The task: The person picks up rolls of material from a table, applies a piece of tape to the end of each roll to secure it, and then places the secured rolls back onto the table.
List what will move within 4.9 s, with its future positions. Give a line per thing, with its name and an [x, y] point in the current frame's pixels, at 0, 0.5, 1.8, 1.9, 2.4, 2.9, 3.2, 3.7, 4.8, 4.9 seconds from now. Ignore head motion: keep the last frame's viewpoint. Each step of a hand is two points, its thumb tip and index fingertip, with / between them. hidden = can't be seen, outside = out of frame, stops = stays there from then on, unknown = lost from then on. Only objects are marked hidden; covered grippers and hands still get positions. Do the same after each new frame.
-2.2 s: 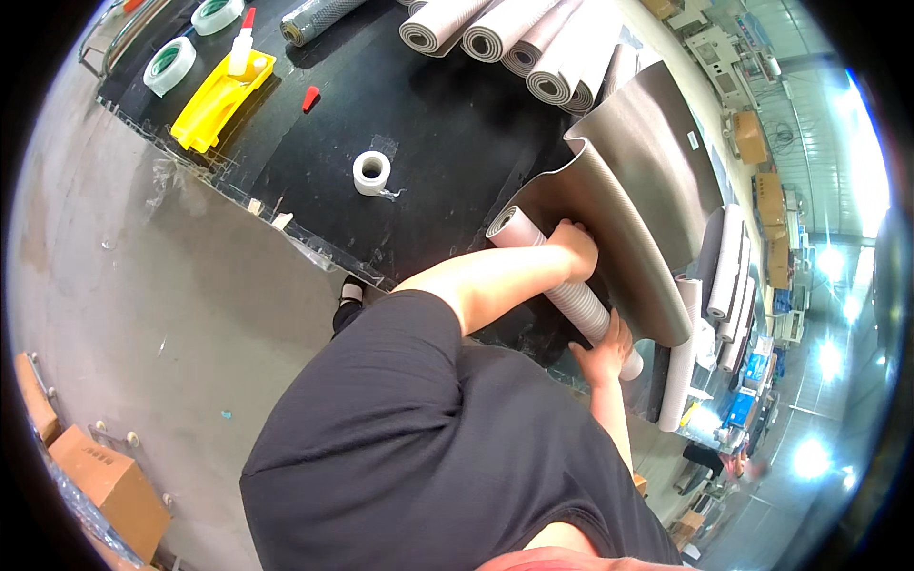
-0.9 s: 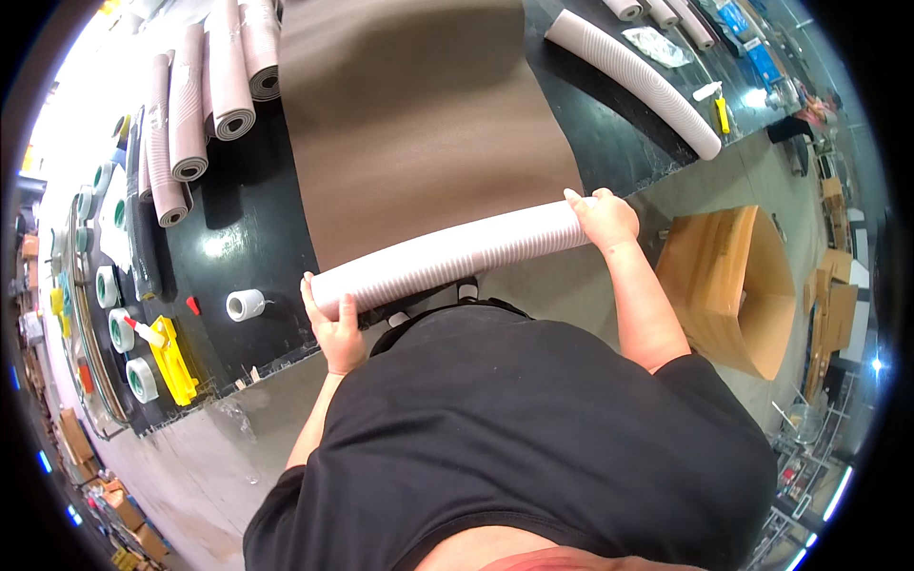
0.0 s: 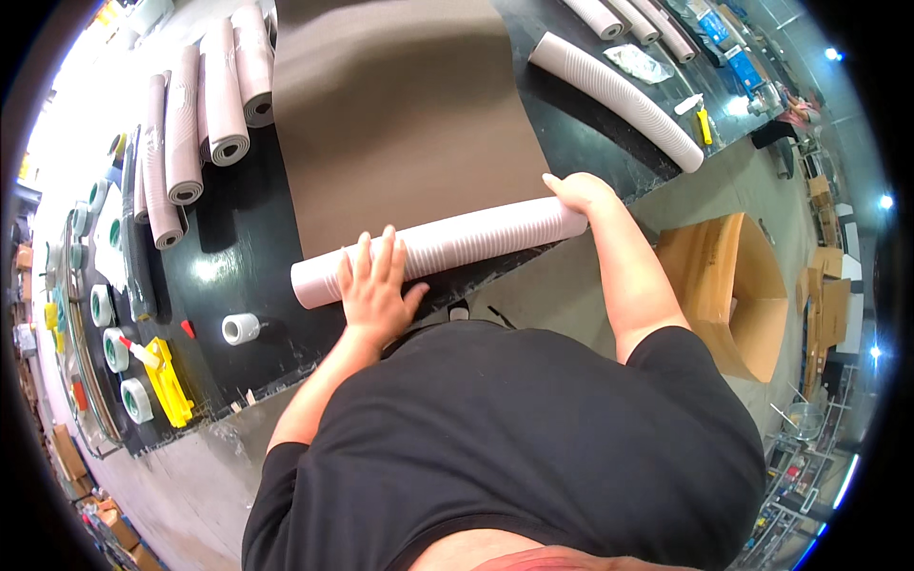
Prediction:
pink ribbed rolled mat: [443, 244] [420, 170] [399, 170] [415, 211] [411, 206] [426, 241] [425, 229] stops
small roll of clear tape: [240, 328] [240, 328] [240, 328] [240, 328] [240, 328] [240, 328] [240, 328] [233, 247] [390, 142] [390, 140]
left hand: [413, 278]/[387, 230] [314, 187]/[285, 185] [412, 202]/[377, 150] [428, 251]/[395, 196] [424, 220]/[406, 188] [421, 276]/[407, 238] [244, 293]/[237, 268] [230, 259]/[240, 240] [374, 146]/[375, 132] [374, 147]/[374, 132]
right hand: [545, 180]/[566, 192] [553, 130]/[547, 131] [474, 177]/[438, 129] [490, 216]/[449, 179] [471, 222]/[429, 166] [469, 242]/[449, 201] [428, 193]/[436, 180] [434, 173]/[430, 156] [409, 197]/[427, 200] [408, 197]/[427, 201]

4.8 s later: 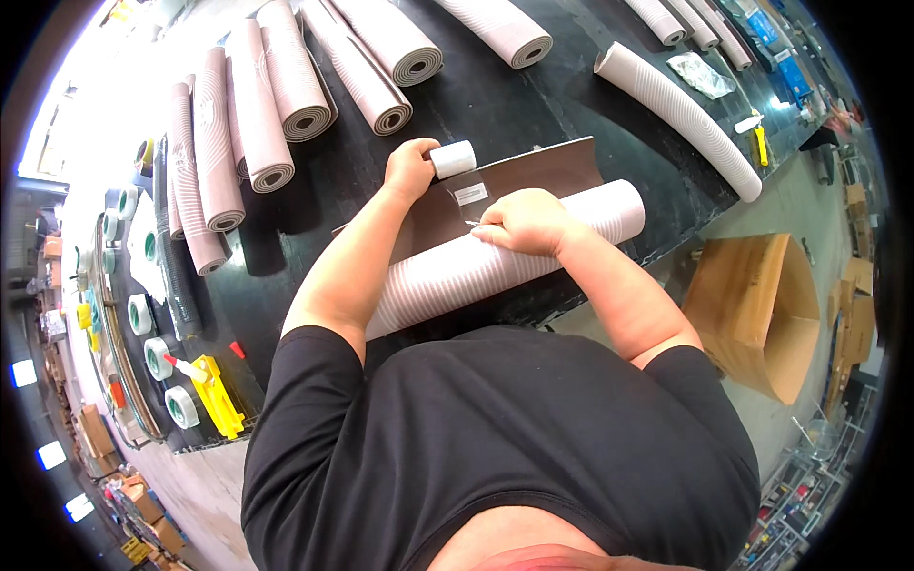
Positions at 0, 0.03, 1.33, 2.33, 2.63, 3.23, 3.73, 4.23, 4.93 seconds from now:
pink ribbed rolled mat: [493, 261] [492, 261] [467, 225] [467, 206] [472, 187] [487, 245] [523, 205] [547, 159] [547, 127]
small roll of clear tape: [453, 158] [452, 157] [454, 175] [445, 244] [442, 264] [455, 301] [452, 309] [523, 216] [386, 306]
left hand: [434, 160]/[434, 144] [434, 162]/[434, 144] [419, 261]/[426, 194] [441, 253]/[445, 199] [438, 272]/[437, 215] [448, 305]/[454, 248] [475, 301]/[434, 233] [547, 190]/[533, 193] [400, 283]/[395, 282]
right hand: [478, 232]/[494, 232] [477, 233]/[494, 233] [484, 216]/[488, 186] [494, 241]/[495, 197] [508, 234]/[501, 169] [518, 281]/[526, 200] [551, 263]/[569, 183] [523, 179]/[563, 124] [565, 177]/[575, 95]

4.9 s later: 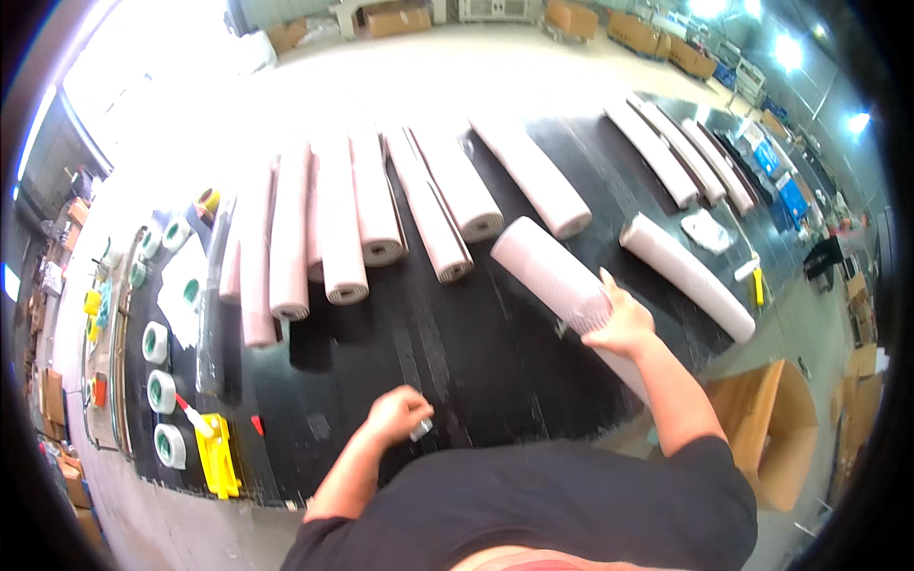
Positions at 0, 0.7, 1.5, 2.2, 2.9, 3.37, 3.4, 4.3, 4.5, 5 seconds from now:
pink ribbed rolled mat: [578, 297] [521, 200] [515, 204] stops
pink ribbed rolled mat: [690, 274] [690, 274] [687, 291] [583, 374] [524, 409] [532, 419] [531, 417] [508, 400] [510, 394] [498, 423]
small roll of clear tape: [420, 427] hidden hidden hidden [319, 409] stops
left hand: [431, 410]/[426, 408] [389, 391]/[387, 389] [347, 384]/[342, 372] [321, 388]/[311, 376] [416, 442]/[402, 399] [432, 467]/[413, 414] [438, 464]/[419, 411] [336, 393]/[383, 379] [345, 425]/[376, 405] [422, 445]/[418, 434]
right hand: [587, 338]/[603, 268] [566, 239]/[584, 209] [671, 303]/[686, 274] [565, 379]/[559, 371] [615, 359]/[630, 353] [633, 364]/[640, 360] [632, 361]/[639, 357] [572, 399]/[564, 365] [582, 397]/[573, 364] [583, 390]/[575, 359]

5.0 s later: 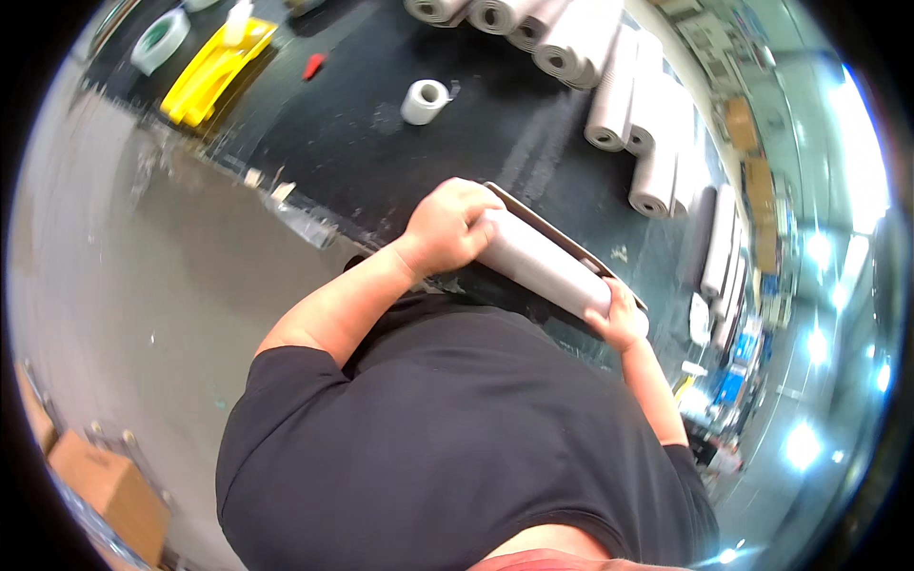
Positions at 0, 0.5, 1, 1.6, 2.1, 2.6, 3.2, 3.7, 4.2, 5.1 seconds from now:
pink ribbed rolled mat: [550, 267] [535, 275] [541, 278] [575, 290] [570, 294] [562, 316] [569, 254] [558, 281] [524, 230] [567, 262]
small roll of clear tape: [424, 101] [438, 91] [540, 168] [579, 238] [577, 220] [594, 229] [594, 229] [565, 238] [509, 260] hidden
left hand: [491, 223]/[495, 211] [458, 97]/[456, 85] [518, 155]/[539, 154] [566, 239]/[580, 232] [557, 206]/[565, 187] [550, 268]/[553, 260] [533, 256]/[570, 221] [561, 244]/[541, 216] [498, 231]/[542, 198] [539, 260]/[574, 234]
right hand: [589, 309]/[603, 282] [589, 272]/[583, 261] [584, 267]/[580, 261] [584, 271]/[592, 266] [567, 282]/[574, 274] [545, 335]/[570, 313] [592, 242]/[591, 239] [561, 272]/[569, 264] [528, 214]/[533, 202] [563, 264]/[579, 244]

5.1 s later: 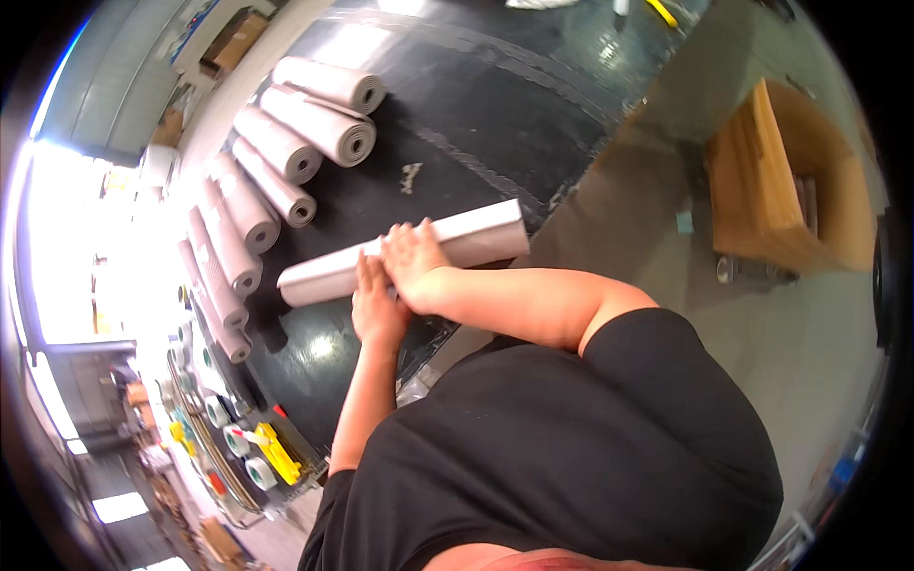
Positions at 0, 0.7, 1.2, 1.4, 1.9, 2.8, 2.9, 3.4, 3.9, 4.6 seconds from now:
pink ribbed rolled mat: [407, 257] [406, 246] [412, 217] [409, 191] [416, 170] [276, 145] [288, 139] stops
pink ribbed rolled mat: outside outside outside outside outside outside outside outside outside [428, 193]
small roll of clear tape: hidden hidden [423, 294] [428, 253] [404, 323] [369, 344] [371, 335] [381, 328] [390, 323] hidden
left hand: [396, 296]/[371, 260] [410, 292]/[389, 250] [423, 268]/[392, 251] [423, 228]/[419, 227] [404, 300]/[407, 301] [355, 331]/[363, 332] [356, 325]/[362, 325] [369, 297]/[365, 295] [370, 315]/[363, 311] [318, 344]/[306, 342]
right hand: [400, 271]/[387, 247] [456, 285]/[423, 216] [429, 272]/[416, 204] [417, 218]/[415, 168] [407, 195]/[404, 149] [293, 173]/[299, 128] [325, 137]/[329, 99] outside outside [572, 127]/[540, 95]

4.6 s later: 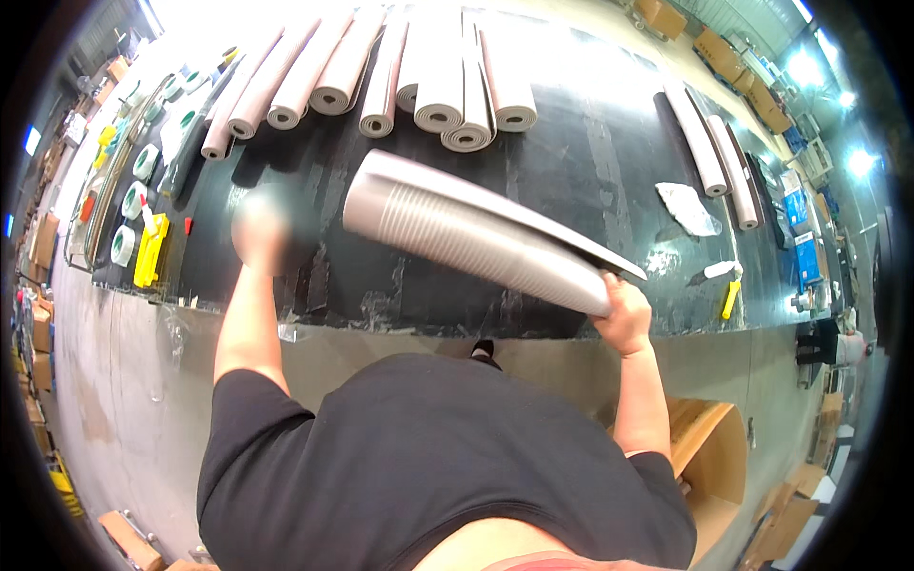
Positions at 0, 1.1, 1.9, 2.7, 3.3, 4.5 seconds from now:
pink ribbed rolled mat: [483, 240] [493, 286] [494, 281] [496, 200] [486, 281] [507, 285]
small roll of clear tape: hidden [288, 213] [288, 213] [288, 213] [288, 213] [509, 239]
left hand: [284, 212]/[279, 200] [395, 238]/[394, 224] [479, 276]/[463, 247] [482, 209]/[469, 152] [453, 305]/[462, 256] [496, 237]/[513, 231]
right hand: [601, 313]/[613, 277] [610, 292]/[611, 290] [552, 312]/[546, 276] [522, 231]/[521, 193] [509, 281]/[516, 258] [511, 259]/[516, 236]

